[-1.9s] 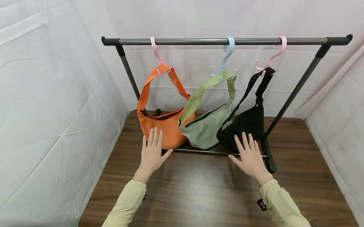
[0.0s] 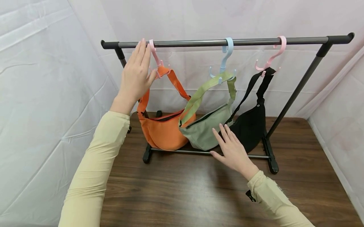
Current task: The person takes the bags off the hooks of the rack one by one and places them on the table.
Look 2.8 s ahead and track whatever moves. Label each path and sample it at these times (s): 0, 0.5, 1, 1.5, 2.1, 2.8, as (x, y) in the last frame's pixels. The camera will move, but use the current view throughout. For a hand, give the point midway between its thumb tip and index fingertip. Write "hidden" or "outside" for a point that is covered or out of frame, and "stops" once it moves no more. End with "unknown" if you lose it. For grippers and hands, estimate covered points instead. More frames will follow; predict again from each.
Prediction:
left hand: (151, 59) (152, 50) stops
right hand: (207, 139) (205, 142) (200, 144) (195, 141) (181, 119) (176, 87)

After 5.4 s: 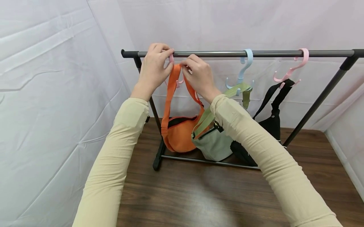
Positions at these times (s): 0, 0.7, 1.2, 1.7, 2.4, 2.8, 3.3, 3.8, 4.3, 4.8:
orange shoulder bag: (180, 134) (182, 139) (182, 142) (182, 142) (181, 142) (181, 142) (179, 141) (173, 143) (166, 156) (165, 169)
left hand: (169, 58) (167, 55) (159, 77) (154, 117) (164, 147) (167, 147) (164, 146) (152, 151) (140, 161) (134, 169)
right hand: (179, 67) (177, 66) (176, 71) (175, 73) (175, 76) (174, 77) (169, 75) (174, 72) (180, 83) (177, 103)

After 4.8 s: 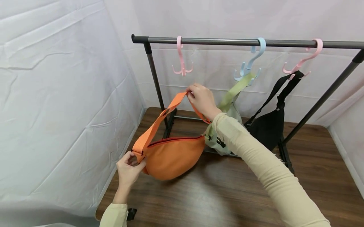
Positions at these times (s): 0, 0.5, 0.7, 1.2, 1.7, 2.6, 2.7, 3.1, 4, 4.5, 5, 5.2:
orange shoulder bag: (172, 157) (169, 167) (168, 164) (165, 157) (162, 160) (159, 163) (157, 163) (152, 161) (152, 160) (153, 162) stops
left hand: (141, 156) (140, 157) (138, 155) (131, 151) (126, 151) (125, 145) (125, 143) (123, 139) (127, 139) (128, 142) stops
right hand: (184, 93) (188, 113) (193, 128) (201, 155) (194, 151) (187, 159) (184, 159) (177, 159) (174, 159) (175, 160) stops

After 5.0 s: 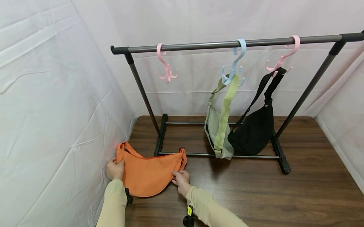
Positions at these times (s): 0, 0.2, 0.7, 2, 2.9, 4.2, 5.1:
orange shoulder bag: (147, 175) (147, 175) (161, 171) stops
left hand: (120, 157) (120, 157) (131, 146) (219, 69) (237, 48) (232, 50) (230, 50)
right hand: (171, 169) (172, 169) (179, 163) (212, 144) (217, 145) (230, 107) (224, 78)

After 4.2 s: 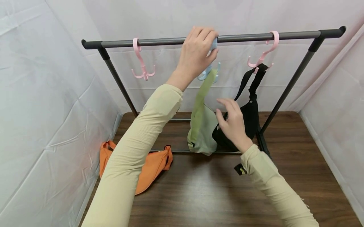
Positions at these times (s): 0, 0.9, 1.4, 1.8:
right hand: (212, 105) (208, 74) (207, 78) (210, 77)

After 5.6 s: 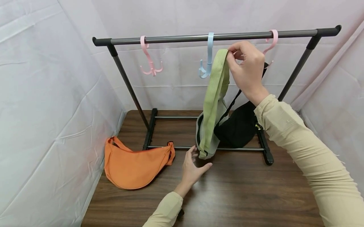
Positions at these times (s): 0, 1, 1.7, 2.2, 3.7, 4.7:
green shoulder bag: (208, 134) (198, 129) (182, 139) (175, 142) (168, 144) (168, 148)
left hand: (198, 151) (172, 143) (151, 141) (143, 138) (136, 133) (128, 134)
right hand: (225, 53) (232, 56) (232, 71) (217, 84) (199, 141) (195, 141)

